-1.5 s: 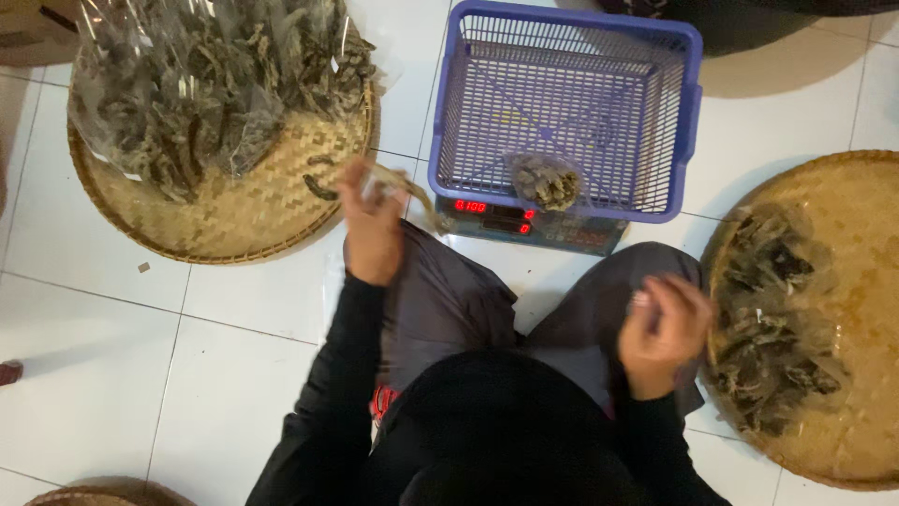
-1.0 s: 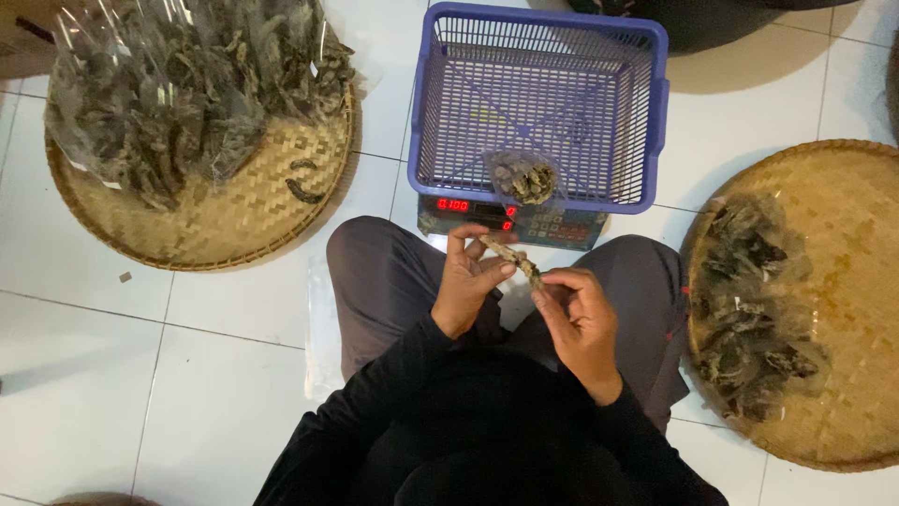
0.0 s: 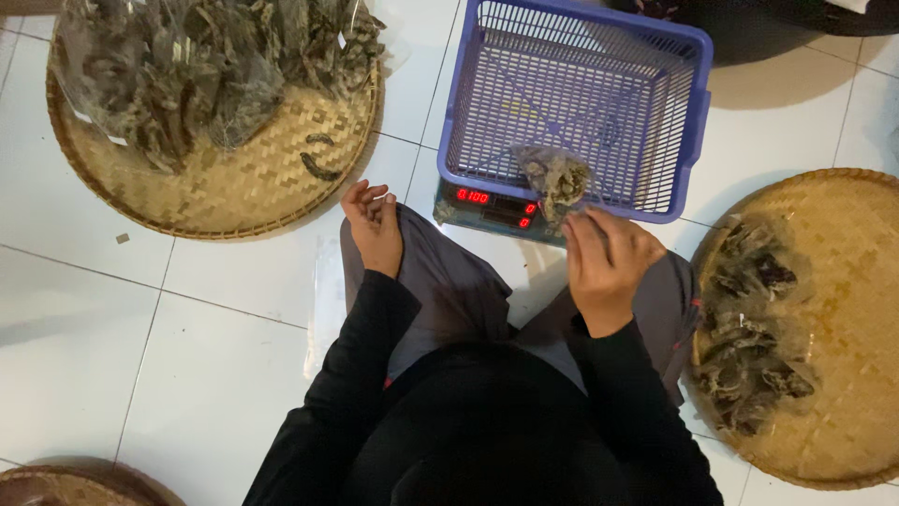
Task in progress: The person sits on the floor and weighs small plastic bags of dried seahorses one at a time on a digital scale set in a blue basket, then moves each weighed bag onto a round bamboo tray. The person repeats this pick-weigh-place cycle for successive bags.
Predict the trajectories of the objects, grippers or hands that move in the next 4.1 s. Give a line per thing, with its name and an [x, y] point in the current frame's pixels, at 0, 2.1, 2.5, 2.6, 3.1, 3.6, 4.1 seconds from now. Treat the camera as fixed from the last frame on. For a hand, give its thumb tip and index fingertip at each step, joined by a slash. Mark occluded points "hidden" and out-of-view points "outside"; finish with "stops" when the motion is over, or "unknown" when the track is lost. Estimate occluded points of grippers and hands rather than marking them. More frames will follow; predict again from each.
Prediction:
small clear bag of dried seahorses: [556, 179] [800, 144] outside [897, 247] [774, 235] [785, 231] [785, 231]
left hand: [390, 198]/[366, 183] [362, 196]/[338, 184] [345, 194]/[324, 181] [341, 193]/[321, 181] [343, 194]/[324, 185] [259, 139]/[241, 127] [316, 100]/[313, 77]
right hand: [566, 225]/[574, 218] [860, 215]/[857, 212] outside outside [763, 242]/[772, 240] [665, 286]/[670, 279] [652, 278]/[656, 273]

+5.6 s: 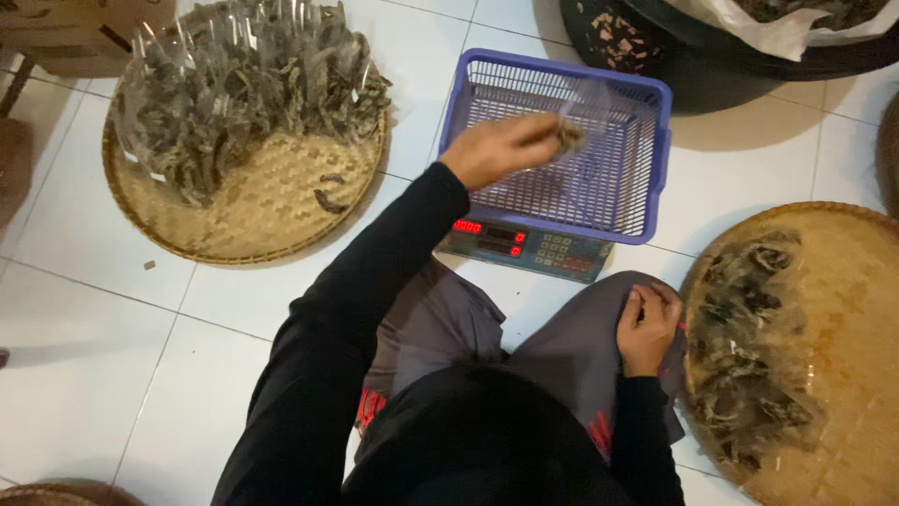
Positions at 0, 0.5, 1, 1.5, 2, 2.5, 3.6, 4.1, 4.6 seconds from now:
small clear bag of dried seahorses: [569, 132] [525, 197] [521, 196] [524, 199] [524, 199] [524, 199] [532, 189] [706, 244] [877, 299]
left hand: [534, 148]/[545, 145] [482, 217]/[498, 212] [477, 220]/[497, 211] [439, 203]/[454, 186] [342, 230]/[329, 216] [376, 237]/[365, 222] [381, 235]/[371, 222] [378, 236]/[369, 223] [370, 235]/[361, 224]
right hand: [635, 295]/[638, 288] [632, 294]/[635, 288] [633, 296]/[637, 291] [638, 299]/[641, 292] [642, 298]/[644, 292] [644, 294]/[649, 284] [565, 195]/[565, 194] unknown

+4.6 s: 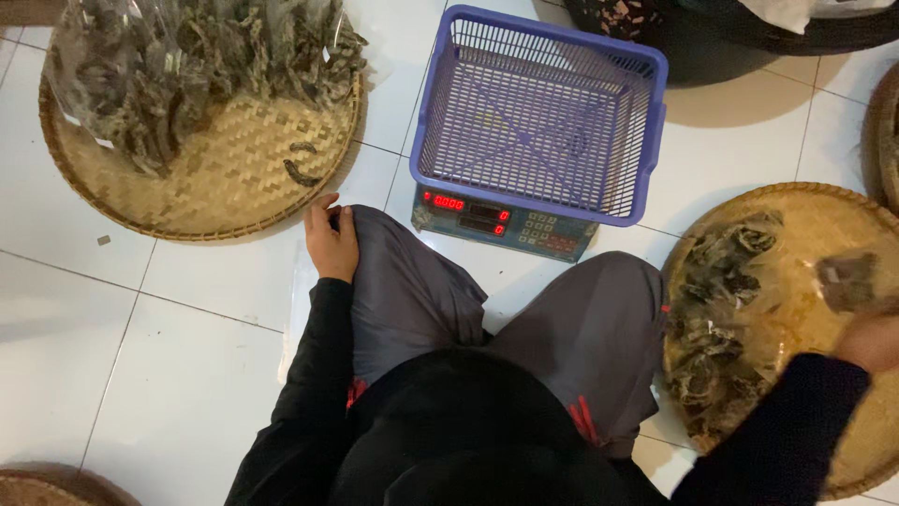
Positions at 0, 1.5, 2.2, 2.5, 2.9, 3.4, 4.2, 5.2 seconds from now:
small clear bag of dried seahorses: [850, 280] [759, 336] stops
small clear bag of dried seahorses: [140, 138] [140, 138] [140, 138] [138, 115] [141, 120] [277, 91] [533, 182] [532, 191]
left hand: [347, 209]/[336, 197] [351, 211]/[341, 201] [253, 171]/[242, 156] [154, 116]/[115, 75] [129, 131]/[122, 108] [220, 72]/[217, 69] [542, 204]/[551, 193] [282, 185]/[274, 181]
right hand: [871, 291]/[858, 294] [747, 351]/[778, 351] [800, 351]/[799, 343] [651, 309]/[653, 305] [645, 304]/[647, 301] [641, 296]/[645, 290] stops

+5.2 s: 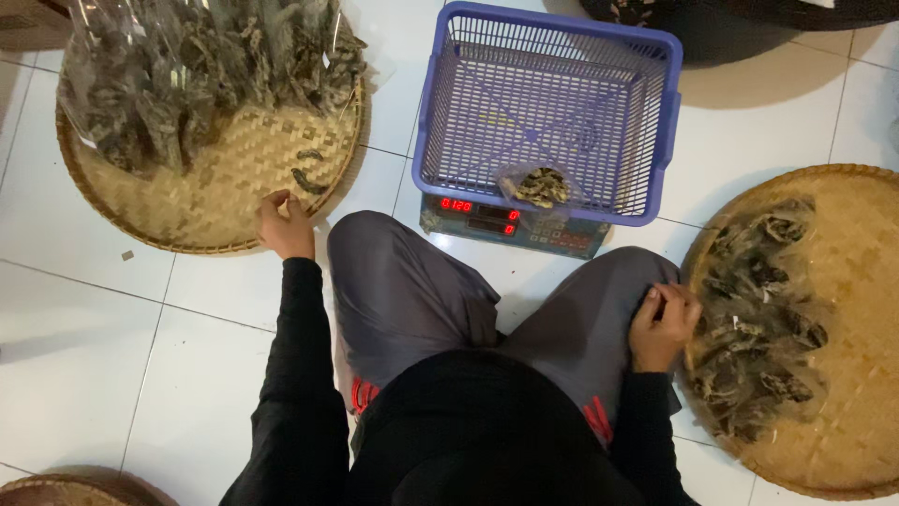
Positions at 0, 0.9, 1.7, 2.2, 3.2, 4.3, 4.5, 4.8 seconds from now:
small clear bag of dried seahorses: [538, 186] [538, 186] [629, 164] [694, 200] [809, 263] stops
small clear bag of dried seahorses: [115, 134] [115, 134] [115, 134] [115, 134] [127, 141] [140, 144] [198, 124] [418, 97]
left hand: [293, 191]/[285, 188] [311, 174]/[302, 172] [386, 190]/[381, 187] [375, 190]/[372, 186] [179, 158]/[152, 142] [123, 151]/[116, 135] [162, 130]/[162, 126] [377, 88]/[389, 72]
right hand: [655, 291]/[660, 286] [657, 285]/[667, 276] [707, 177]/[707, 174] unknown

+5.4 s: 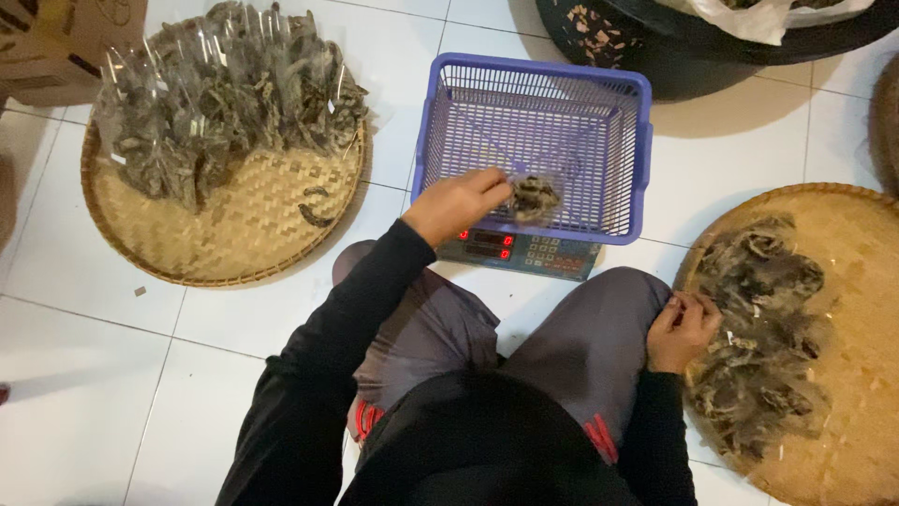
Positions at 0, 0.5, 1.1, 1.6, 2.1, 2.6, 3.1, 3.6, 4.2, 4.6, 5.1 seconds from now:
small clear bag of dried seahorses: [532, 195] [518, 206] [522, 207] [522, 207] [522, 207] [527, 193] [662, 179] outside [848, 367] [841, 418] [840, 411]
left hand: [486, 203]/[503, 191] [452, 221]/[488, 202] [313, 209]/[308, 199] [385, 230]/[379, 222] [386, 228]/[381, 221] [389, 225]/[385, 221] [387, 227]/[383, 224] [372, 226]/[367, 222] [368, 227]/[363, 224] [373, 228]/[370, 224] [317, 230]/[306, 222]
right hand: [678, 295]/[679, 291] [680, 295]/[681, 293] [684, 298]/[684, 295] [672, 281]/[677, 275] [530, 245]/[538, 217] [554, 190]/[561, 187] [780, 170]/[780, 176] outside [877, 404]/[862, 406] [836, 452]/[834, 442] [884, 429]/outside

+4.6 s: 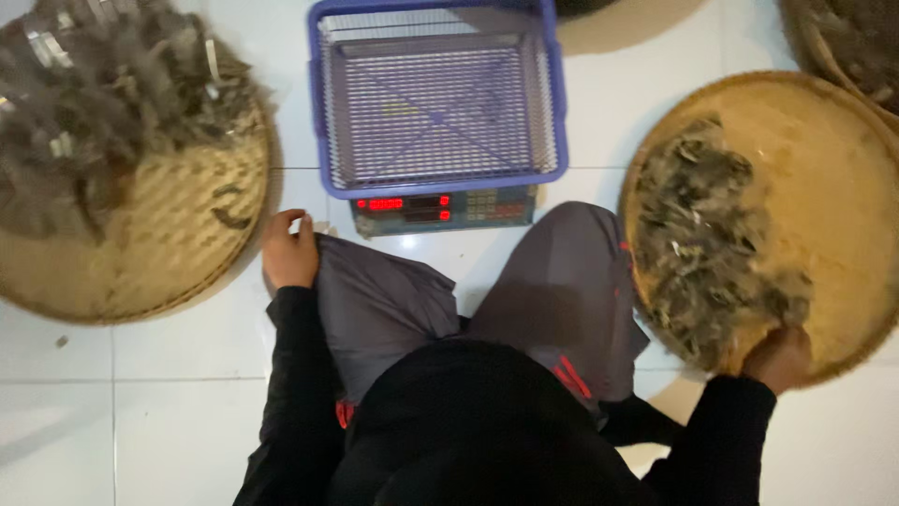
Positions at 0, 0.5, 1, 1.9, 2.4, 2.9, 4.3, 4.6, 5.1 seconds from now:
small clear bag of dried seahorses: hidden hidden hidden [174, 230] [162, 205] [149, 206] [455, 163] stops
round woven bamboo tray: [105, 169] [105, 169] [122, 166] [159, 157] [150, 159] stops
left hand: [307, 216]/[302, 213] [246, 232]/[232, 226] [251, 273]/[227, 273] [293, 263]/[280, 266] [159, 207]/[151, 197] [156, 213]/[143, 207] [487, 216]/[470, 183] [382, 231]/[363, 215] [302, 222]/[293, 214]
right hand: [783, 329]/[781, 321] [820, 300]/[838, 286] [739, 241]/[736, 234] [647, 222]/[643, 217] [642, 223]/[641, 217] [641, 221]/[642, 219] [625, 226]/[625, 217] stops

